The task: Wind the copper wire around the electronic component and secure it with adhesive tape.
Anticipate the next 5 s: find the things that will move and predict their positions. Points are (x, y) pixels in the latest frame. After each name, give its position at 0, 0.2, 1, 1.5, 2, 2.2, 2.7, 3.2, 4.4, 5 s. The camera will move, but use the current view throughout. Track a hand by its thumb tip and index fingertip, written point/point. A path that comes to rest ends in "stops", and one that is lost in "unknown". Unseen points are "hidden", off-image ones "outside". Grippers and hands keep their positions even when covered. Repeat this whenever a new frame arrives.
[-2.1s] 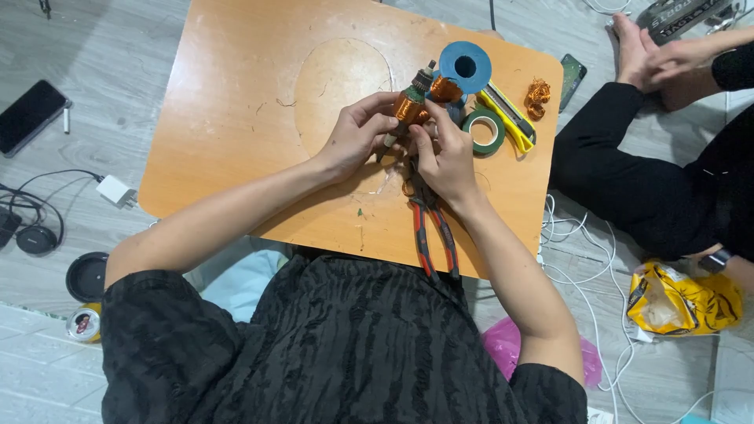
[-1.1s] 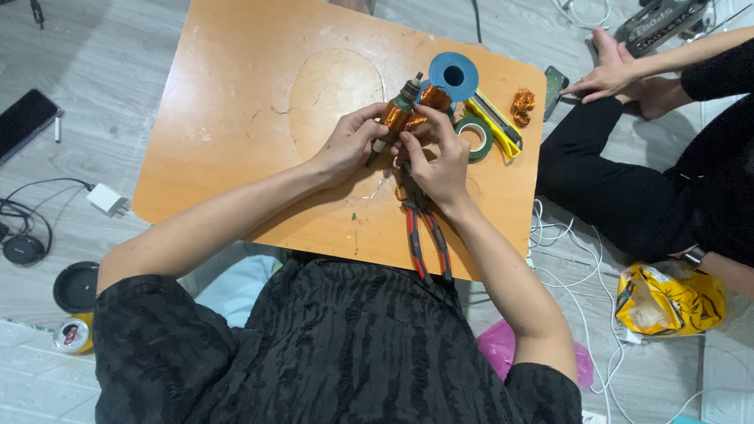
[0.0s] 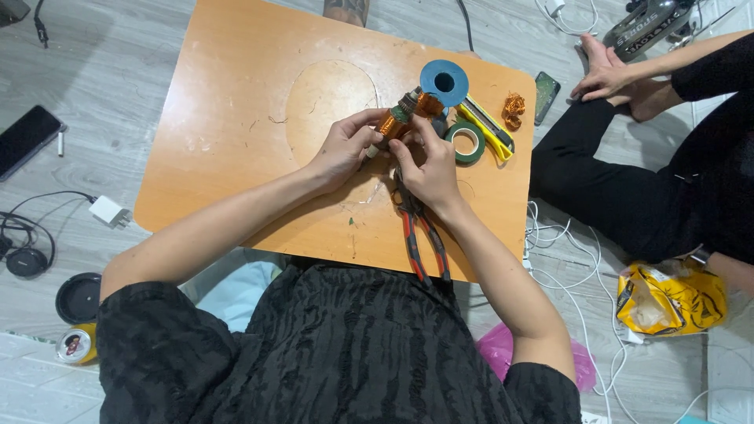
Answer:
copper-wound motor armature: (392, 126) (392, 128) (393, 122) (392, 121) (389, 124) (388, 124) (387, 122) (382, 119) (290, 56) (221, 21)
small grey spool of copper wire: (415, 132) (415, 133) (416, 131) (414, 129) (411, 130) (411, 130) (412, 128) (414, 126) (442, 121) (462, 117)
left hand: (380, 143)/(395, 115) (381, 141)/(397, 115) (383, 135)/(395, 115) (383, 129)/(394, 113) (379, 136)/(390, 114) (379, 137)/(391, 113) (381, 138)/(394, 117) (383, 124)/(392, 111) (298, 64)/(311, 59) (213, 13)/(225, 7)
right hand: (391, 137)/(399, 111) (390, 139)/(398, 114) (393, 138)/(408, 108) (401, 134)/(409, 110) (397, 135)/(406, 111) (396, 137)/(405, 113) (395, 138)/(408, 107) (401, 137)/(408, 114) (447, 123)/(446, 106) (483, 112)/(479, 101)

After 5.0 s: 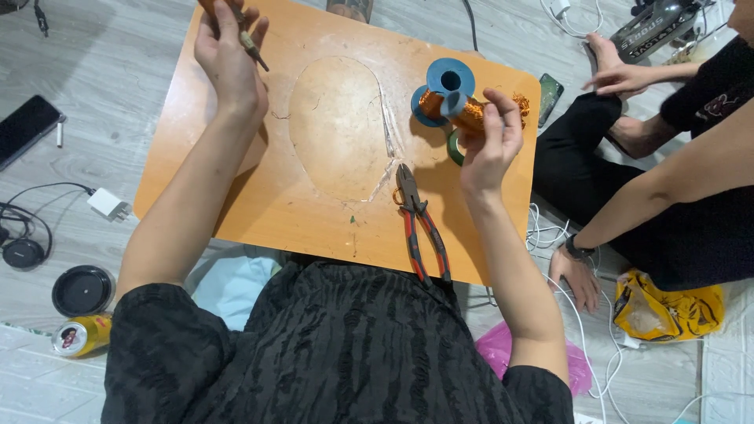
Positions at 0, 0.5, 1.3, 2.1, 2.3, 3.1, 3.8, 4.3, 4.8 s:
copper-wound motor armature: (226, 9) (158, 8) (369, 86) (395, 120) (397, 119) (395, 123) (406, 124) (399, 122) (399, 121)
small grey spool of copper wire: (468, 113) (463, 131) (450, 127) stops
left hand: (219, 1)/outside outside (373, 100)/(379, 73) (397, 131)/(403, 106) (396, 126)/(406, 110) (387, 133)/(402, 101) (401, 139)/(412, 99) (389, 122)/(402, 108) (395, 126)/(400, 105)
right hand: (489, 108)/(485, 97) (445, 122)/(473, 88) (377, 157)/(391, 147) (403, 140)/(404, 140) (404, 138)/(408, 130) (399, 137)/(399, 113) (404, 140)/(413, 113) (395, 136)/(395, 116) (397, 137)/(398, 115)

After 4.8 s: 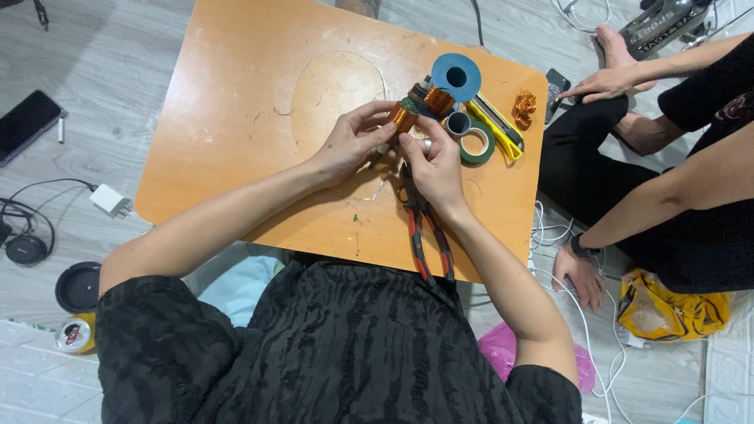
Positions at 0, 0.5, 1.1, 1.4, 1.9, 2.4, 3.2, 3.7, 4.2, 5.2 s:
left hand: (399, 123)/(405, 101) (391, 132)/(403, 103) (388, 133)/(401, 108) (387, 132)/(400, 107) (394, 136)/(404, 104) (388, 133)/(402, 111) (385, 134)/(400, 111) (392, 136)/(406, 108) (386, 133)/(400, 105) (389, 138)/(406, 105)

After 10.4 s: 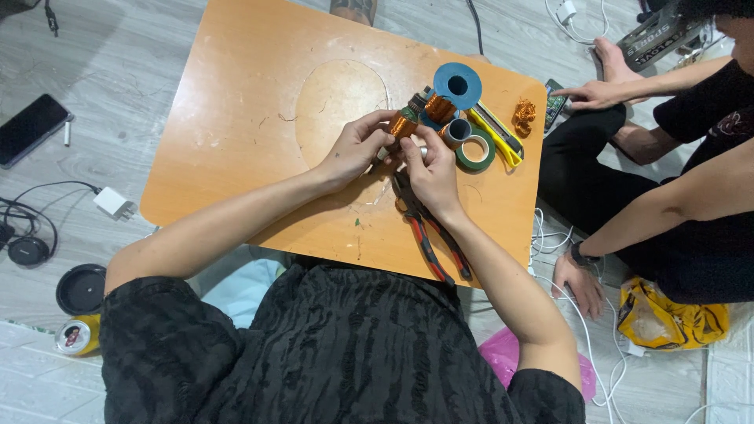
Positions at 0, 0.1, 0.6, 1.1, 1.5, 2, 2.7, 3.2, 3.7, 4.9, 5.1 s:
left hand: (391, 139)/(406, 115) (390, 138)/(406, 114) (395, 139)/(410, 112) (386, 140)/(404, 117) (393, 143)/(406, 116) (384, 141)/(404, 120) (392, 137)/(401, 104) stops

